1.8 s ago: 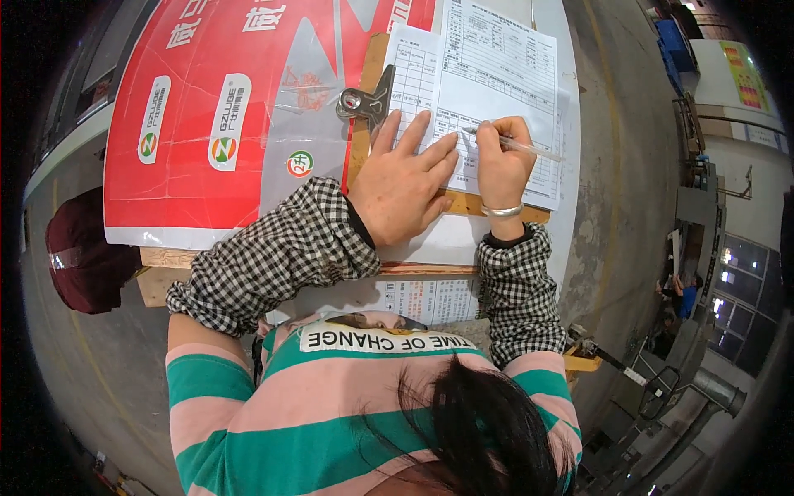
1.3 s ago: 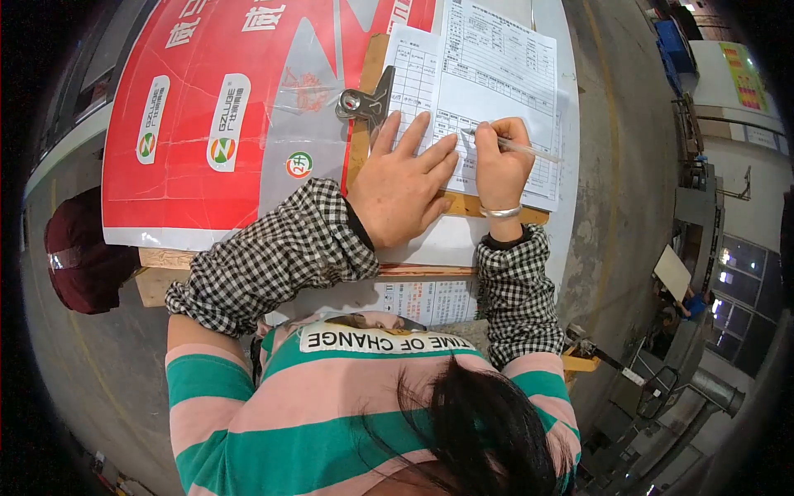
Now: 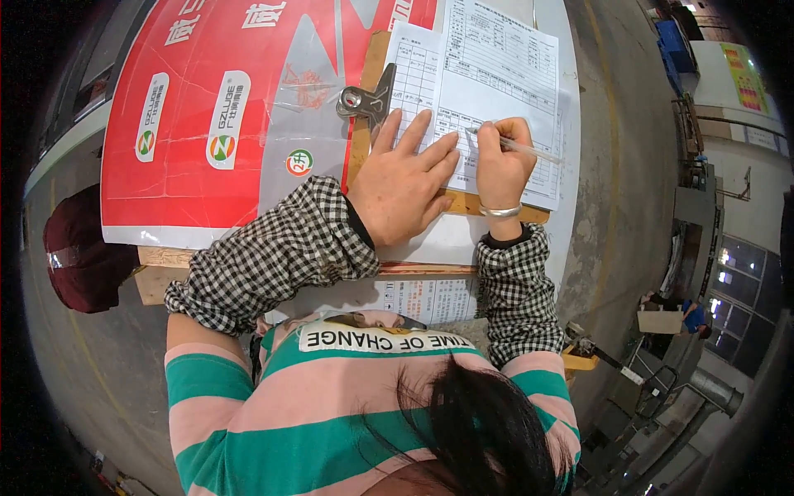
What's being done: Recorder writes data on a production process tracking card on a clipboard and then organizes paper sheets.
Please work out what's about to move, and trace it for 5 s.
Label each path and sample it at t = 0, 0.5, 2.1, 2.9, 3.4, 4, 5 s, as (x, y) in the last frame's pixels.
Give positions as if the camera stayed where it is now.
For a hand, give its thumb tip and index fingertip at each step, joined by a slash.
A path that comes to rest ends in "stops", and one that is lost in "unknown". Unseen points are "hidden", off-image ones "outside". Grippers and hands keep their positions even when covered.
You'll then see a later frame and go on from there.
right hand: (486, 123)/(488, 134) (484, 124)/(489, 137) (499, 129)/(502, 141) stops

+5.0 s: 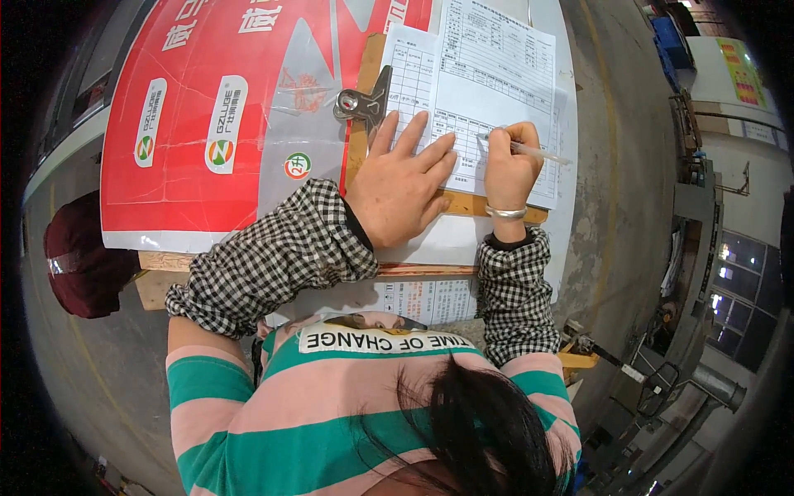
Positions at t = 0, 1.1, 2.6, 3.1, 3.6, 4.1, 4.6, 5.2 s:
clear ballpoint pen: (525, 149) (530, 150) (541, 156) stops
right hand: (498, 131)/(499, 143) (505, 131)/(506, 143) (520, 136)/(518, 146) (518, 139)/(519, 150) stops

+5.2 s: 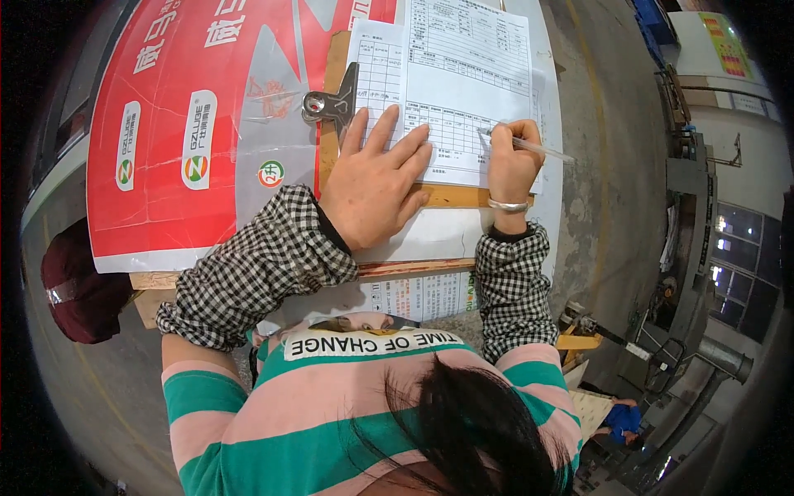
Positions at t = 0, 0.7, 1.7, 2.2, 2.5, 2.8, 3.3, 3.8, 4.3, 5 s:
clear ballpoint pen: (526, 145) (551, 149) (553, 127) (542, 135) (594, 155) (588, 174) (592, 170) (597, 164) (603, 156) hidden
white process tracking form: (467, 90) (468, 88) (490, 71) (476, 84) (546, 93) (582, 110) (573, 114) (580, 106) (591, 109) (582, 104)
wooden clipboard with forms: (396, 103) (396, 103) (408, 103) (349, 102) (184, 133) (201, 147) (298, 106) (284, 108) (271, 111) (272, 145)
right hand: (501, 126)/(503, 137) (536, 124)/(528, 131) (536, 129)/(534, 135) (521, 131)/(516, 136) (575, 146)/(568, 147) (598, 156)/(597, 166) (581, 163)/(582, 171) (581, 169)/(580, 177) (585, 162)/(585, 174) (585, 143)/(585, 155)

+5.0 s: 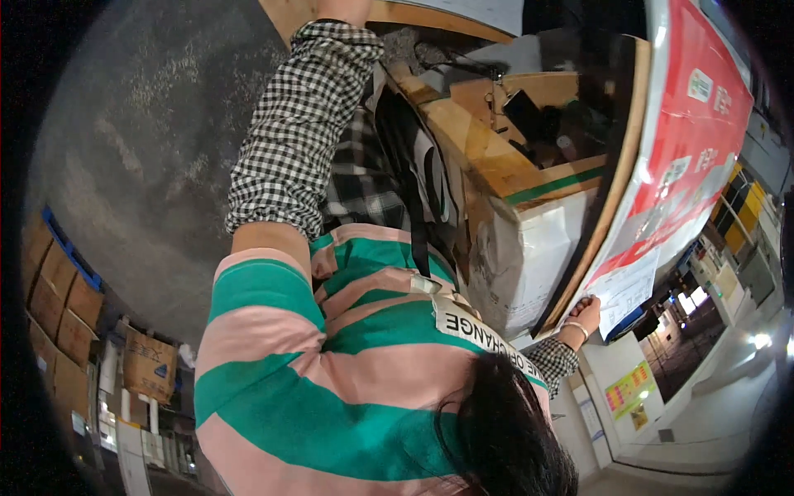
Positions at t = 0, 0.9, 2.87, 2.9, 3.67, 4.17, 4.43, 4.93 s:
clear ballpoint pen: hidden hidden (499, 125) (495, 120) hidden hidden hidden (526, 151)
white process tracking form: (627, 291) (619, 317) (458, 59) (455, 55) (417, 85) (436, 96) hidden hidden
wooden clipboard with forms: (447, 17) outside hidden hidden hidden hidden hidden hidden
white bag of printed sheets: (419, 167) (419, 167) (463, 107) (470, 100) (383, 95) (388, 100) (363, 99) (285, 130)
left hand: outside outside (375, 91)/(368, 87) (374, 92)/(366, 89) (314, 128)/(315, 128) (318, 128)/(317, 132) (300, 139)/(298, 139) (240, 221)/(240, 218)
right hand: (595, 293)/(589, 299) (598, 274)/(593, 280) (496, 137)/(500, 134) (490, 134)/(494, 131) (437, 123)/(439, 118) (421, 132)/(421, 126) (488, 138)/(488, 141) (509, 160)/(516, 168)

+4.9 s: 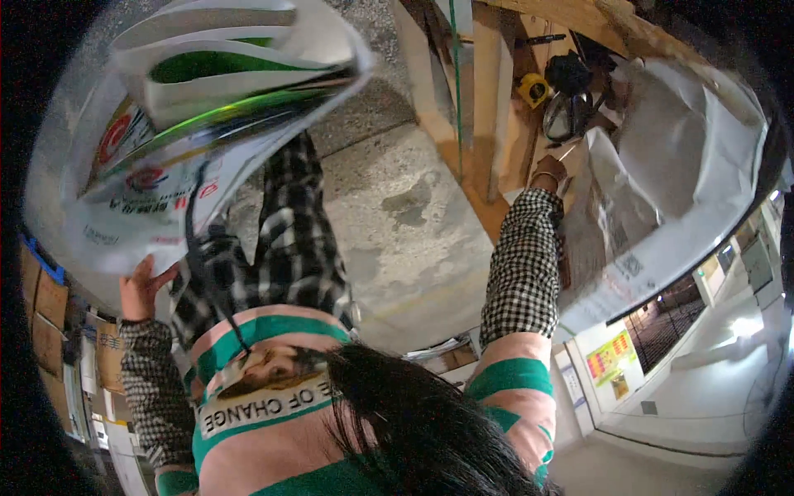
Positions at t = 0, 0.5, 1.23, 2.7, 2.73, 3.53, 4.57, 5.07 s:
white bag of printed sheets: (205, 118) (147, 148) (115, 71) hidden hidden hidden hidden hidden
left hand: (146, 264)/(150, 254) (131, 270)/(143, 261) (59, 202)/(68, 194) unknown
right hand: (539, 163)/(546, 175) (536, 127)/(537, 124) (409, 78)/(404, 93) unknown

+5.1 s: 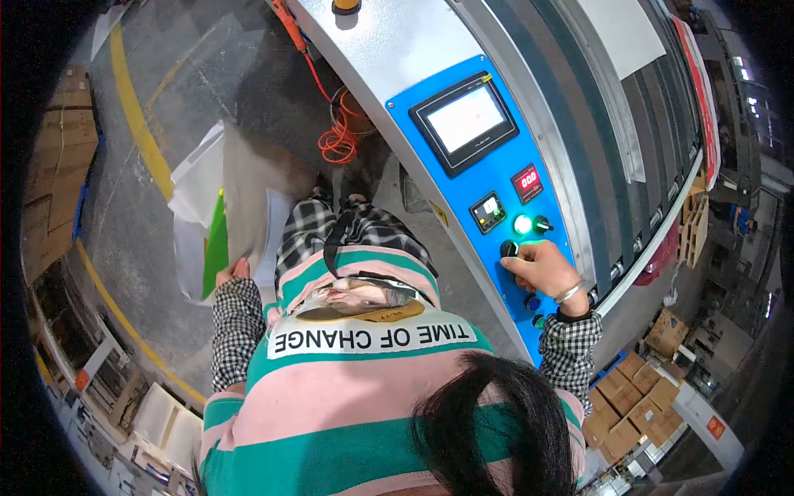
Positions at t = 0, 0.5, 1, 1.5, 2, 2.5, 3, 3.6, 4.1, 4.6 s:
white bag of printed sheets: (233, 213) (230, 188) (175, 193) (139, 174) (77, 136) hidden hidden hidden hidden hidden
left hand: (228, 267)/(236, 262) (227, 259)/(235, 255) (200, 245)/(210, 236) (150, 207)/(157, 201) (90, 141)/(92, 138) unknown
right hand: (506, 261)/(519, 277) (517, 250)/(531, 252) (191, 137)/(213, 133) (240, 62)/(253, 66) (163, 12)/(168, 15) unknown

